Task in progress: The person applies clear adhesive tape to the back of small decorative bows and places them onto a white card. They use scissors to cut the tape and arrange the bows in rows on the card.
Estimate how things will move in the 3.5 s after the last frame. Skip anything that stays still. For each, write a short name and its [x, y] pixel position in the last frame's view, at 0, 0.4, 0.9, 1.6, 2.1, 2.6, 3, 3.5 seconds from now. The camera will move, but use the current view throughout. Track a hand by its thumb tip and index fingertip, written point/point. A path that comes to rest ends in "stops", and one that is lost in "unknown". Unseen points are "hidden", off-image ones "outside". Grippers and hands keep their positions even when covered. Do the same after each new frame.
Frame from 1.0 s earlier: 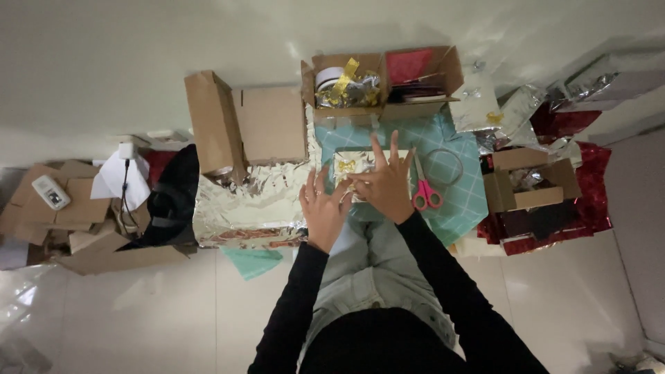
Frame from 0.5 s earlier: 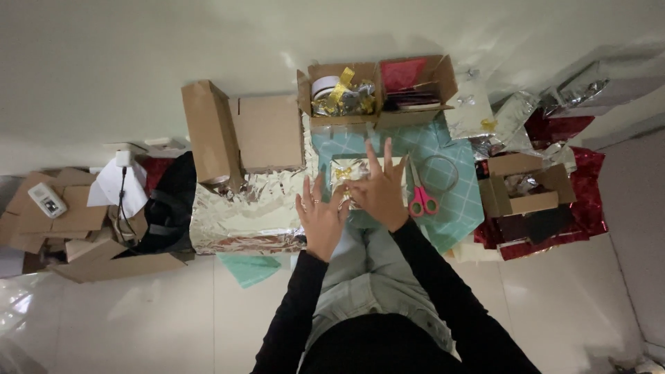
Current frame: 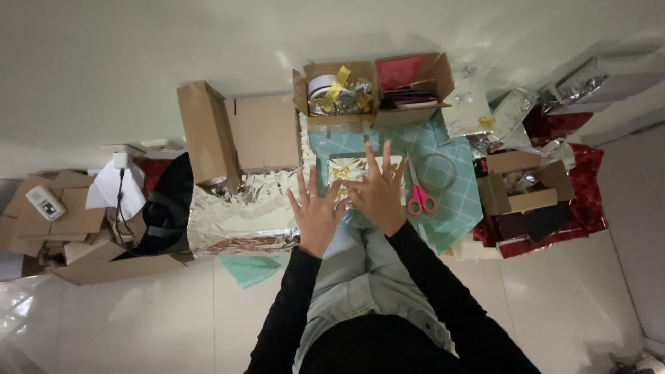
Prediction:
left hand: [347, 201]/[338, 180] [345, 202]/[340, 184] [345, 201]/[340, 181] [346, 201]/[342, 186] [346, 202]/[342, 184] [345, 202]/[333, 183] [344, 207]/[345, 201] [346, 208]/[345, 199]
right hand: [348, 189]/[343, 182] [352, 190]/[350, 183] [352, 176]/[356, 174] [354, 173]/[356, 174] [352, 189]/[344, 181] [356, 191]/[345, 182] [352, 197]/[345, 188] [349, 186]/[349, 187]

